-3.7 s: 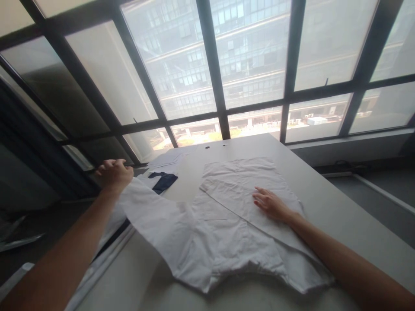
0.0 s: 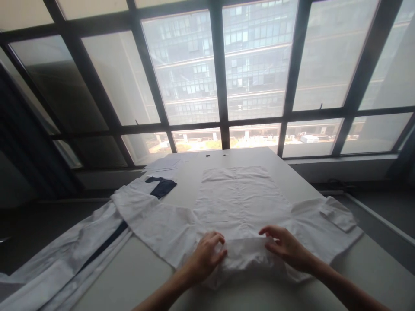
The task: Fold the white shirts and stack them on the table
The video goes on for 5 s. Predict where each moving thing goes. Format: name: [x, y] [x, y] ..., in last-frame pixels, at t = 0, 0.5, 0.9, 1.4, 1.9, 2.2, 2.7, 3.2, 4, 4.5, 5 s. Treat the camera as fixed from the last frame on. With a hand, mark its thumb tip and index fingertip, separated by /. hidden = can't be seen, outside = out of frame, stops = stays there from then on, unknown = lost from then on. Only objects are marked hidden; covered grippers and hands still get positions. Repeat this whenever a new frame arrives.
white long-sleeved shirt: [241, 216] [244, 227] [244, 225] [245, 224] [244, 221] [243, 220] [242, 220] [242, 221] stops
left hand: [225, 251]/[225, 245] [236, 265]/[240, 270] [243, 303]/[254, 260] outside/[253, 295] [238, 272]/[247, 256] [241, 284]/[248, 252] [226, 233]/[238, 231] [196, 216]/[199, 210] [227, 249]/[229, 228] stops
right hand: [266, 244]/[260, 235] [276, 271]/[264, 273] [266, 290]/[249, 249] [272, 305]/[248, 262] [265, 280]/[249, 248] [260, 266]/[250, 240] [268, 225]/[253, 230] [296, 211]/[287, 207] [266, 239]/[262, 221] [272, 234]/[269, 219] [267, 243]/[259, 226]

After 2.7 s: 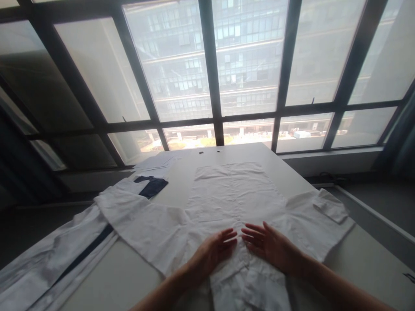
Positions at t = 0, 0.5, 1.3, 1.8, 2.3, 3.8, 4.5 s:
left hand: [220, 231]/[232, 228] [188, 215]/[191, 208] [221, 247]/[223, 225] [222, 247]/[221, 225] [222, 247]/[222, 226] [228, 256]/[233, 235] unknown
right hand: [263, 221]/[247, 226] [290, 205]/[282, 202] [261, 235]/[257, 217] [267, 230]/[264, 214] [262, 239]/[253, 222] [258, 242]/[249, 225] [258, 241]/[250, 224]

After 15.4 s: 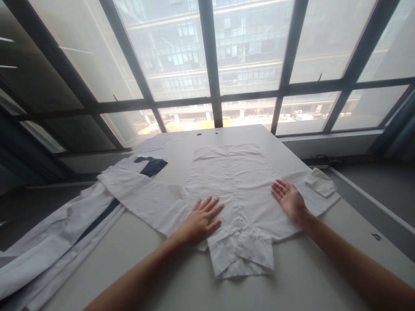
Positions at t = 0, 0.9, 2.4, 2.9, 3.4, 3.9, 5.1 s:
right hand: [286, 182]/[275, 179] [277, 184]/[269, 181] [269, 188]/[262, 185] [277, 185]/[273, 180] [267, 189]/[257, 190] [260, 190]/[251, 191] [265, 172]/[257, 170]

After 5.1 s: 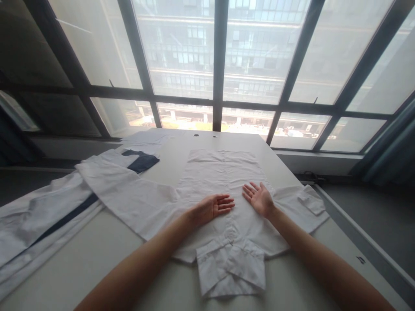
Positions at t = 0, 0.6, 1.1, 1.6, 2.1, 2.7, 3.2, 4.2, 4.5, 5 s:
left hand: [225, 197]/[230, 196] [225, 198]/[230, 200] [225, 198]/[231, 198] [222, 193]/[230, 196] [173, 180]/[179, 176] [191, 203]/[201, 204] [214, 200]/[215, 192] [216, 208]/[218, 196] [215, 207]/[217, 195] unknown
right hand: [261, 183]/[252, 180] [242, 177]/[231, 180] [271, 166]/[263, 164] [244, 185]/[233, 185] [243, 186]/[232, 185] [243, 186]/[232, 186] [244, 185]/[232, 185] [275, 173]/[265, 170] [246, 184]/[230, 186] [266, 181]/[257, 178]

